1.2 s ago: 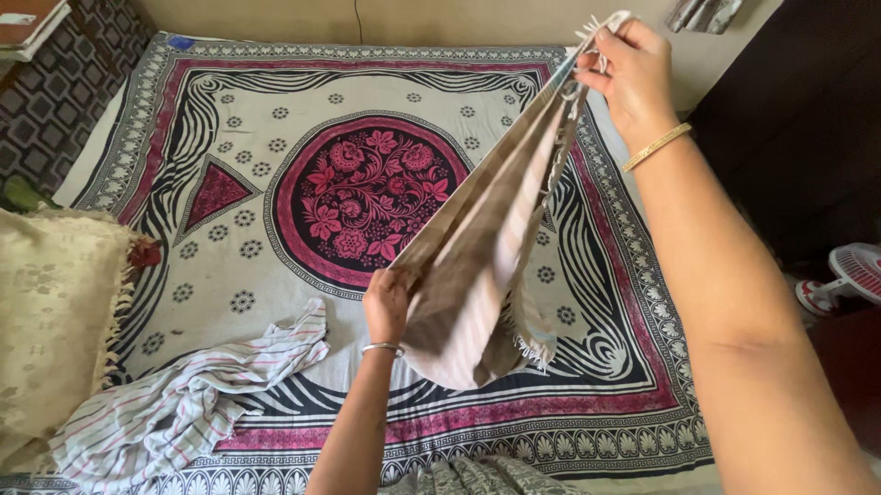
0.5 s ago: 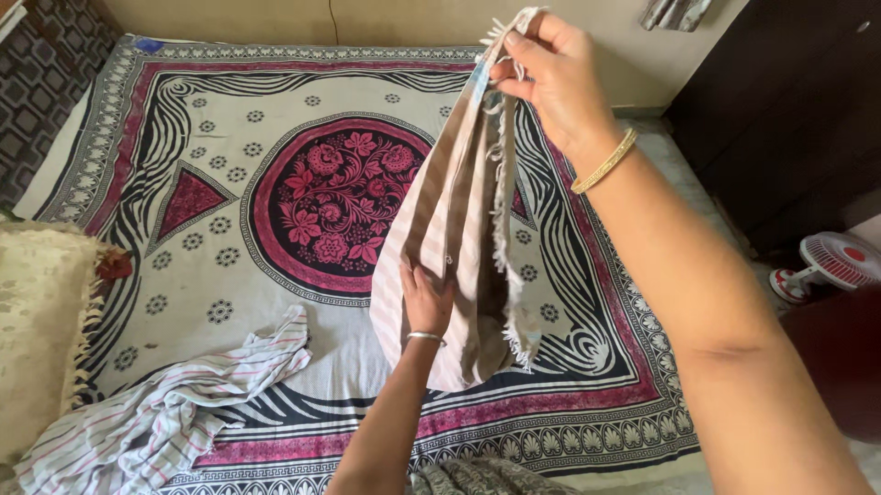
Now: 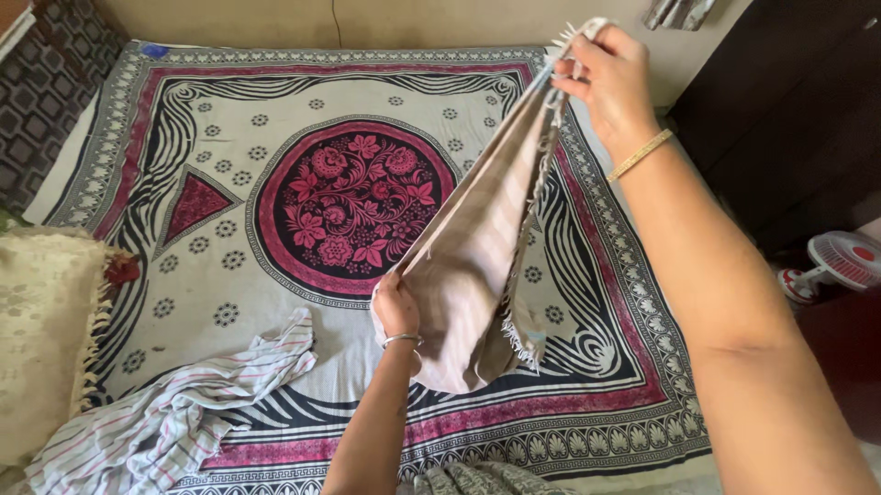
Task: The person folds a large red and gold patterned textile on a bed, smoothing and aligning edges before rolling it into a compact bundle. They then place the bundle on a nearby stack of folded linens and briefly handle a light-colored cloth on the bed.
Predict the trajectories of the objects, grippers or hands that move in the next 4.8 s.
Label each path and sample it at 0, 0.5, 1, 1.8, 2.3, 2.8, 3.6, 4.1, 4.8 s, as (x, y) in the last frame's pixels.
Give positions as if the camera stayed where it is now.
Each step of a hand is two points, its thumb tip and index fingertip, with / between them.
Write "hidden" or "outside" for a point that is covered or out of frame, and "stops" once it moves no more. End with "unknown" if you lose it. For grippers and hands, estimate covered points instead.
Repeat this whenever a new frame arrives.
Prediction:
beige striped fringed cloth: (475, 254) (464, 255) (469, 254) (447, 292) (464, 237) (439, 210) (399, 249) (379, 304) (397, 288)
left hand: (398, 281)/(401, 274) (369, 264)/(364, 261) (370, 267)/(366, 265) (441, 196)/(437, 188) (383, 245)/(381, 217) (217, 148)/(218, 147) (176, 131)/(196, 138) (351, 202)/(356, 204) (372, 218)/(372, 196)
right hand: (579, 39)/(571, 41) (628, 56)/(622, 65) (646, 55)/(640, 59) (445, 217)/(449, 204) (494, 100)/(495, 108) (570, 95)/(579, 88) (481, 184)/(476, 168) (387, 187)/(393, 195) (384, 169)/(388, 178)

